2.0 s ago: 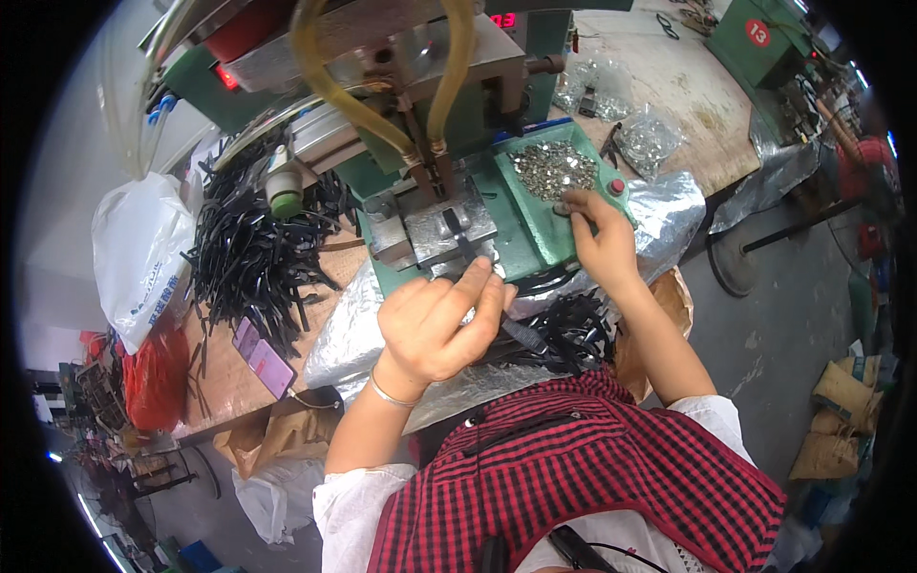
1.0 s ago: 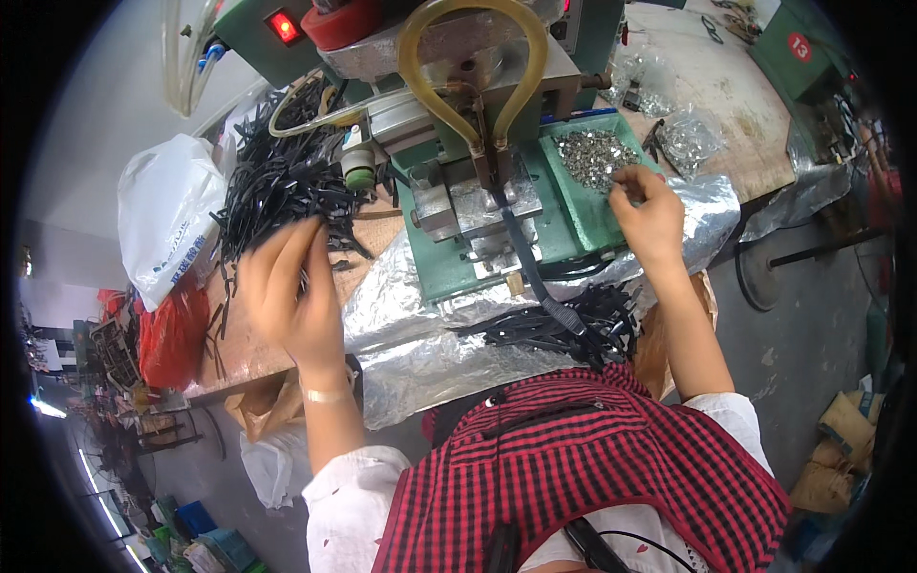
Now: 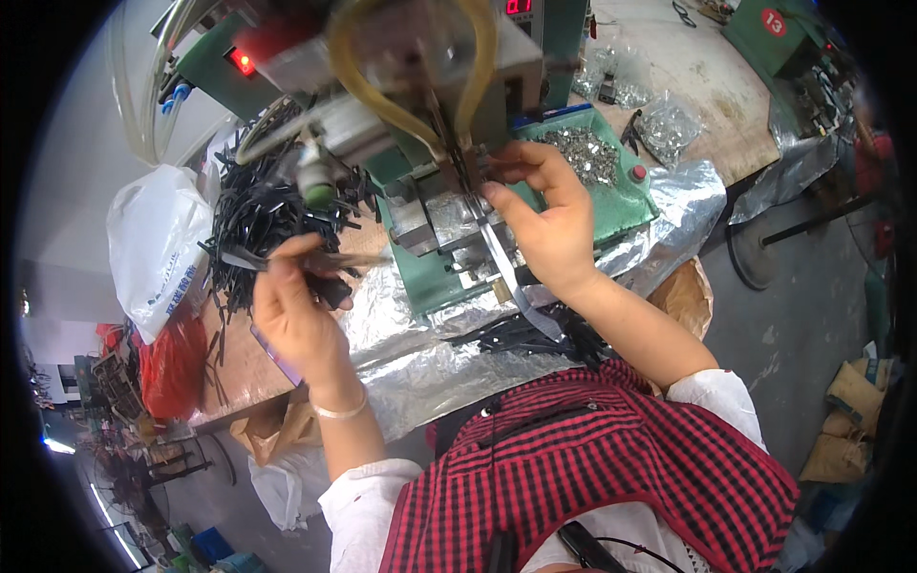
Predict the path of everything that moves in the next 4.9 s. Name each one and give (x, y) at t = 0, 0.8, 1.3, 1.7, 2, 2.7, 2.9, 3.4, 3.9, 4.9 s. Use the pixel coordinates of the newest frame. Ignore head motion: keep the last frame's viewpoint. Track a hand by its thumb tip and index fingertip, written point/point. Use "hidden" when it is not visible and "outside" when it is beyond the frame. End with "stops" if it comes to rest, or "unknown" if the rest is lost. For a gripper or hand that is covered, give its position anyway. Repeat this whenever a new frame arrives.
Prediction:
black strip: (298, 264) (505, 268) (498, 272) (500, 262) (500, 262) (500, 262) hidden hidden hidden hidden
black strip: hidden hidden hidden hidden hidden (314, 268) (401, 295) (505, 273) stops
left hand: (279, 260)/(311, 245) (512, 285)/(516, 274) (508, 324)/(510, 296) (336, 189)/(315, 194) (365, 193)/(352, 195) (312, 264)/(318, 247) (471, 329)/(448, 308) (537, 299)/(526, 290) (535, 303)/(528, 289) (349, 257)/(344, 258)
right hand: (489, 188)/(497, 156) (620, 172)/(609, 155) (593, 195)/(593, 191) (581, 168)/(581, 162) (617, 196)/(615, 186) (469, 194)/(480, 158) (478, 227)/(479, 161) (593, 181)/(589, 165) (599, 202)/(598, 196) (624, 202)/(620, 190)

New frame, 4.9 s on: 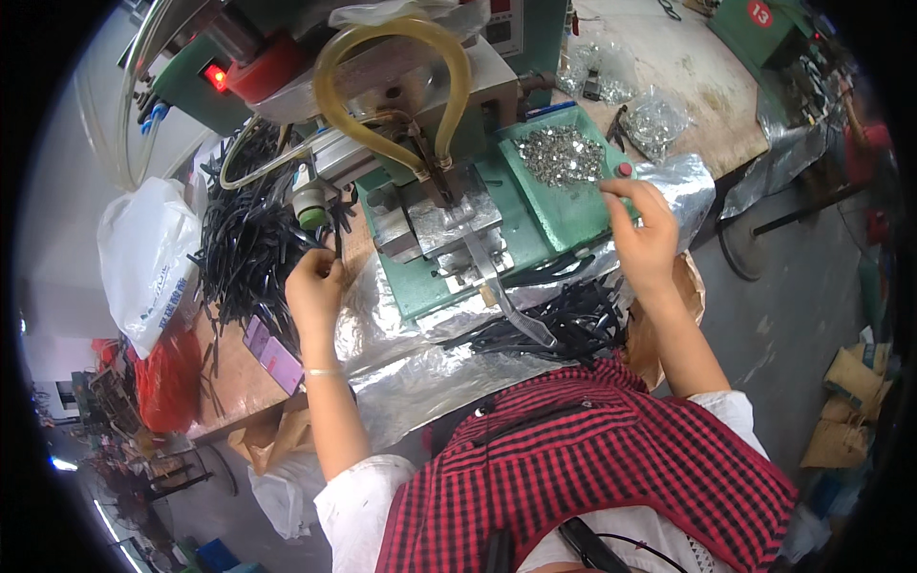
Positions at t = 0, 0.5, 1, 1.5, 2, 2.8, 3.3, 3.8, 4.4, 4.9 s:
black strip: (337, 246) (316, 251) (484, 263) (487, 265) (485, 274) (485, 274) hidden hidden hidden hidden
black strip: hidden hidden hidden hidden hidden (336, 263) (411, 289) (492, 270) (490, 279) (490, 279)
left hand: (337, 262)/(332, 264) (310, 247)/(312, 244) (499, 275)/(500, 269) (504, 284)/(502, 265) (303, 236)/(292, 236) (329, 242)/(330, 248) (456, 311)/(442, 306) (515, 285)/(504, 285) (384, 362)/(378, 354) (308, 266)/(308, 257)
right hand: (611, 199)/(607, 188) (469, 192)/(481, 157) (532, 171)/(528, 107) (584, 194)/(589, 189) (568, 171)/(567, 158) (465, 187)/(466, 164) (465, 232)/(470, 151) (603, 167)/(597, 150) (588, 194)/(593, 188) (597, 184)/(599, 173)

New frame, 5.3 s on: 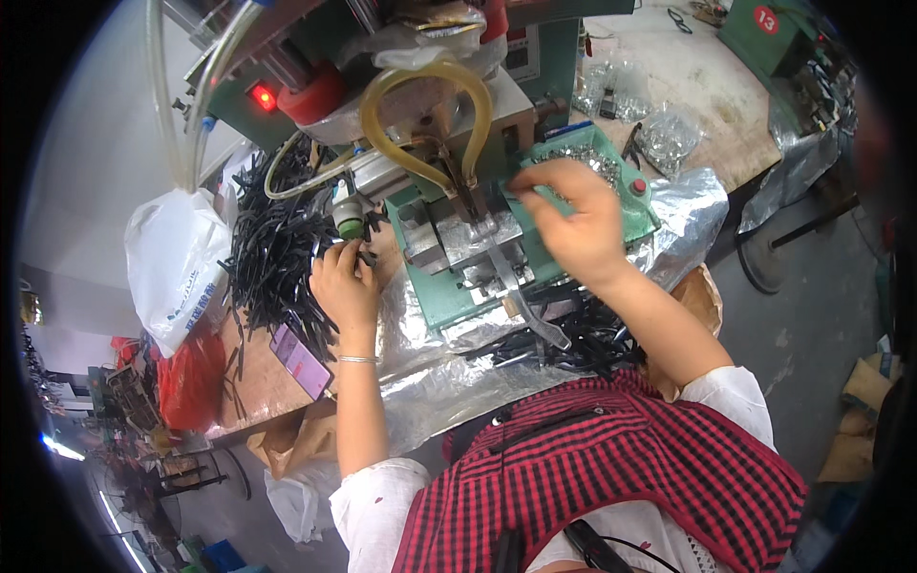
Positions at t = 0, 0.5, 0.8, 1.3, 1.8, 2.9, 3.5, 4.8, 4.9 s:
black strip: (358, 255) (381, 284) (510, 279) (515, 277) (514, 286) (514, 286) hidden hidden hidden
black strip: hidden hidden hidden hidden hidden (355, 286) (512, 277) (510, 285) (510, 285)
left hand: (361, 259)/(354, 242) (395, 295)/(363, 284) (531, 280)/(523, 278) (524, 290)/(525, 272) (346, 281)/(345, 271) (342, 293)/(331, 286) (529, 285)/(524, 290) (323, 246)/(321, 236) (332, 247)/(333, 238)
right hand: (524, 195)/(519, 182) (481, 218)/(491, 171) (536, 196)/(535, 141) (604, 212)/(608, 204) (590, 189)/(591, 176) (475, 214)/(486, 167) (605, 202)/(605, 188) (558, 199)/(550, 186) (537, 198)/(529, 185)

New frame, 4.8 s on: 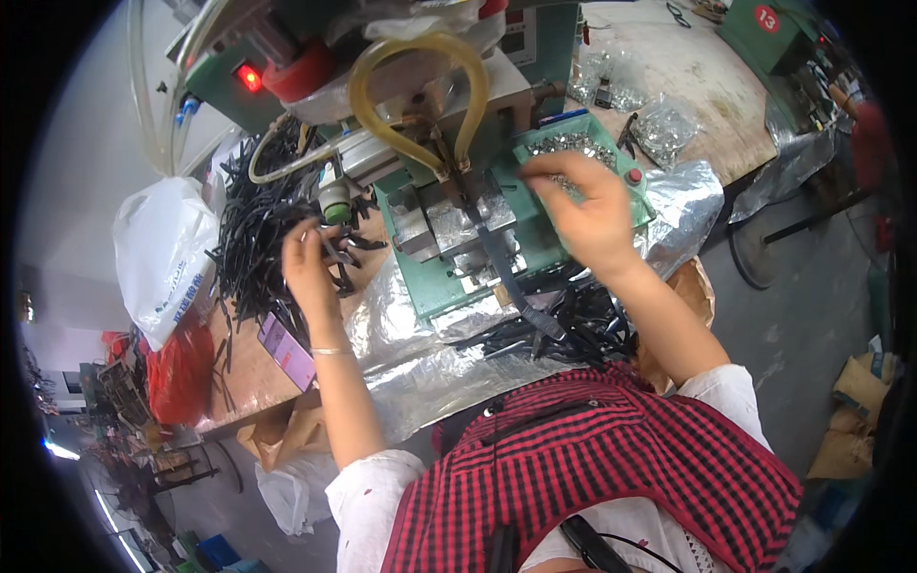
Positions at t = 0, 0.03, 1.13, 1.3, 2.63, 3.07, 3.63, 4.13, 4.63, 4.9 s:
black strip: (330, 246) (340, 243) (507, 268) (510, 266) (507, 278) hidden hidden hidden hidden hidden
black strip: hidden hidden hidden hidden (342, 235) (323, 262) (506, 264) stops
left hand: (312, 230)/(311, 220) (321, 231)/(323, 222) (517, 269)/(520, 269) (519, 266)/(521, 267) (346, 237)/(342, 253) (305, 266)/(308, 250) (524, 272)/(521, 264) (514, 298)/(518, 272) (320, 254)/(307, 261) (341, 254)/(333, 269)
right hand: (555, 185)/(548, 172) (534, 183)/(526, 170) (619, 178)/(609, 157) (599, 197)/(594, 185) (545, 188)/(538, 175) (478, 197)/(489, 165) (600, 149)/(613, 111) (592, 195)/(595, 190) (581, 176)/(580, 167) (632, 199)/(629, 190)

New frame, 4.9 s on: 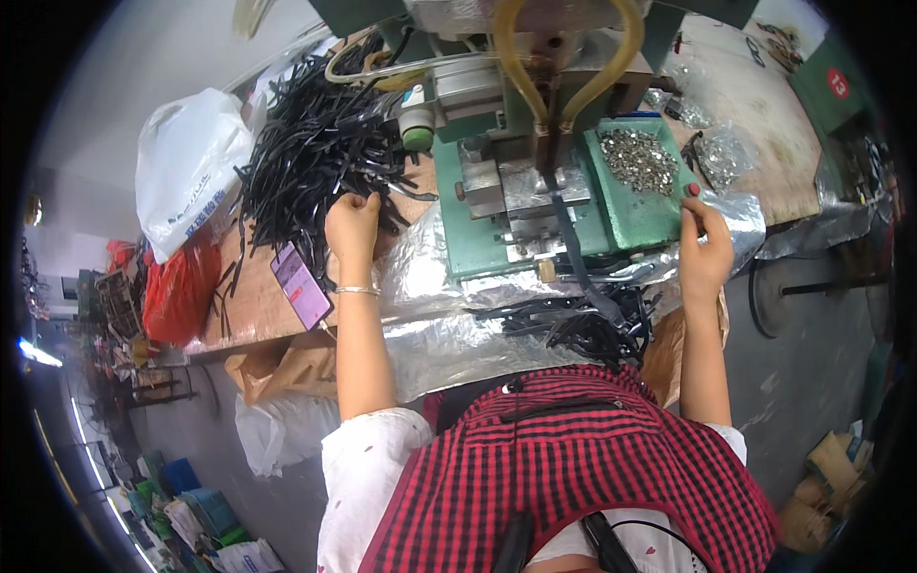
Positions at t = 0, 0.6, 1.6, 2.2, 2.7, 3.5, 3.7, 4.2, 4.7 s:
black strip: hidden (357, 181) (562, 251) (559, 254) (559, 254) hidden hidden hidden hidden
black strip: hidden hidden hidden hidden (383, 186) (561, 244) (562, 242) (562, 251) (562, 251)
left hand: (377, 200)/(364, 214) (357, 181)/(352, 178) (574, 271)/(580, 252) (383, 211)/(383, 207) (373, 175)/(375, 166) (579, 261)/(574, 254) (585, 255)/(577, 253) (516, 302)/(527, 283) (395, 202)/(394, 200)
right hand: (684, 211)/(684, 202) (554, 169)/(572, 138) (638, 209)/(644, 204) (644, 184)/(644, 174) (598, 169)/(595, 150) (597, 169)/(612, 112) (673, 162)/(683, 138) (637, 196)/(644, 196) (650, 192)/(651, 180)

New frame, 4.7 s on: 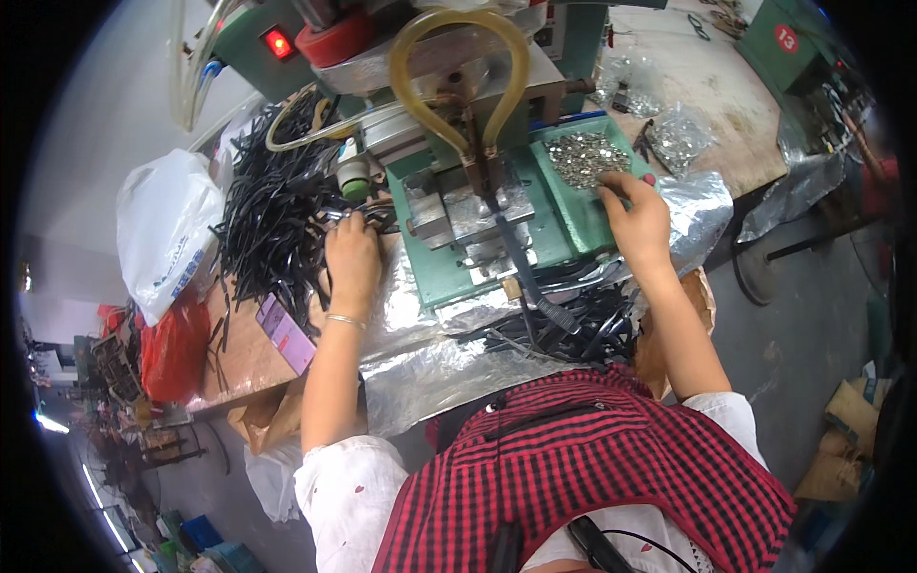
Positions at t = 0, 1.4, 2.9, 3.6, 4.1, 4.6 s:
black strip: hidden hidden hidden (341, 221) (508, 260) (516, 260)
left hand: (367, 238)/(366, 237) (536, 270)/(535, 264) (266, 315)/(253, 325) (345, 225)/(339, 214) (520, 278)/(521, 271) (529, 268)/(537, 260)
right hand: (609, 192)/(609, 180) (595, 198)/(588, 180) (620, 188)/(618, 178) (506, 189)/(523, 147) (541, 190)/(533, 153) (625, 199)/(619, 188)

